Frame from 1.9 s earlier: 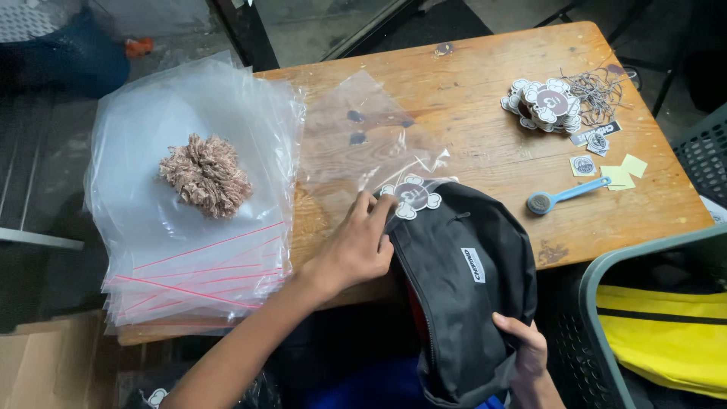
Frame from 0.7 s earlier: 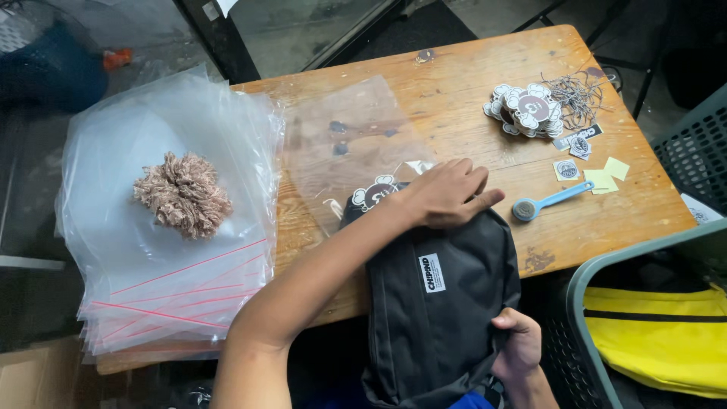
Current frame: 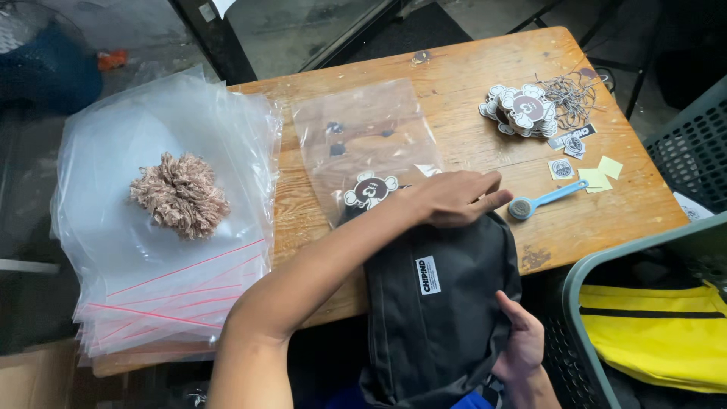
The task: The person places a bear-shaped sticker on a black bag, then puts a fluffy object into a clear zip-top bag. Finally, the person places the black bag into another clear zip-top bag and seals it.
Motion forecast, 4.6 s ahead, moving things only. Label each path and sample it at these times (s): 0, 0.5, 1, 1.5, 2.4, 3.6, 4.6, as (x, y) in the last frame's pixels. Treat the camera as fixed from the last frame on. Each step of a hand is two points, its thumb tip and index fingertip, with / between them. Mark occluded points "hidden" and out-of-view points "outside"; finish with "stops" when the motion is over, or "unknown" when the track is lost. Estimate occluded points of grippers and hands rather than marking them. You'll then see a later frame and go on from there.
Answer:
black fabric bag with bear tag: (437, 290) (428, 285) (433, 279) (424, 270) (426, 265) (414, 257) (395, 230)
clear zip-top bag: (366, 148) (364, 149) (350, 153) (351, 153) (379, 147) (387, 170) (383, 179)
left hand: (509, 195)/(486, 199) (501, 200)/(503, 185) (353, 240)/(314, 236) (361, 245)/(328, 228) (370, 250)/(350, 231) (385, 278)/(355, 241) (376, 277)/(342, 260)
right hand: (501, 294)/(471, 288) (485, 261)/(477, 269) (453, 223)/(469, 188) (442, 208)/(438, 169) (453, 210)/(459, 197) (473, 233)/(474, 222) (467, 242)/(470, 232)

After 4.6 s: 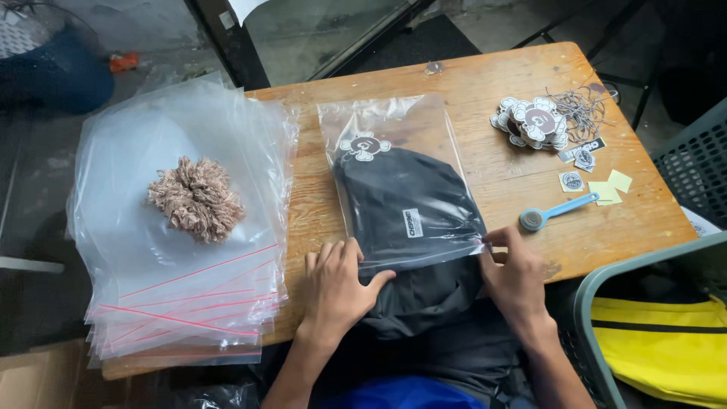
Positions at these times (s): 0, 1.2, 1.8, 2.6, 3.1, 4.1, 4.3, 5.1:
black fabric bag with bear tag: (411, 235) (400, 203) (398, 195) (400, 196) (399, 195) (399, 201) (401, 201) (405, 202)
clear zip-top bag: (400, 184) (397, 196) (398, 198) (401, 204) (400, 202) (400, 208) (401, 208) (407, 208)
left hand: (392, 281)/(359, 263) (364, 293)/(350, 276) (360, 281)/(336, 279) (382, 288)/(371, 264) (382, 284)/(373, 275) (366, 285)/(335, 272) (366, 289)/(339, 274) (363, 292)/(358, 281)
right hand: (482, 248)/(485, 239) (457, 268)/(465, 247) (453, 256)/(470, 258) (464, 137)/(466, 156) (432, 105)/(445, 107) (456, 239)/(475, 211) (422, 288)/(440, 246) (387, 282)/(392, 262)

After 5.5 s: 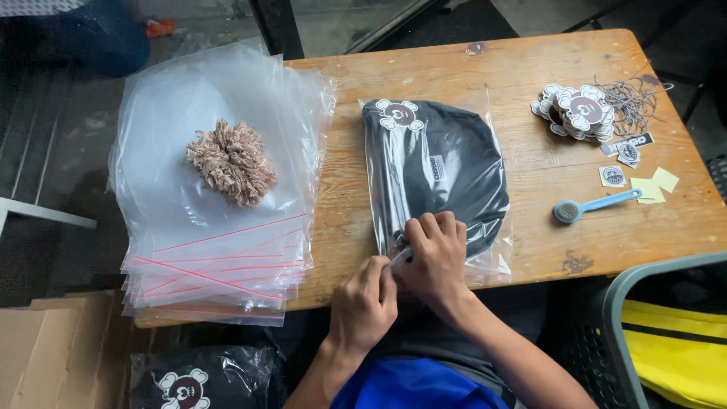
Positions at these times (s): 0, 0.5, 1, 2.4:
black fabric bag with bear tag: (435, 180) (433, 180) (430, 178) (426, 167)
left hand: (385, 269)/(389, 267) (405, 272)/(374, 254) (400, 257)/(377, 257) (431, 239)/(403, 187)
right hand: (401, 249)/(414, 243) (418, 261)/(424, 238) (500, 266)/(490, 227) (415, 214)/(445, 163)

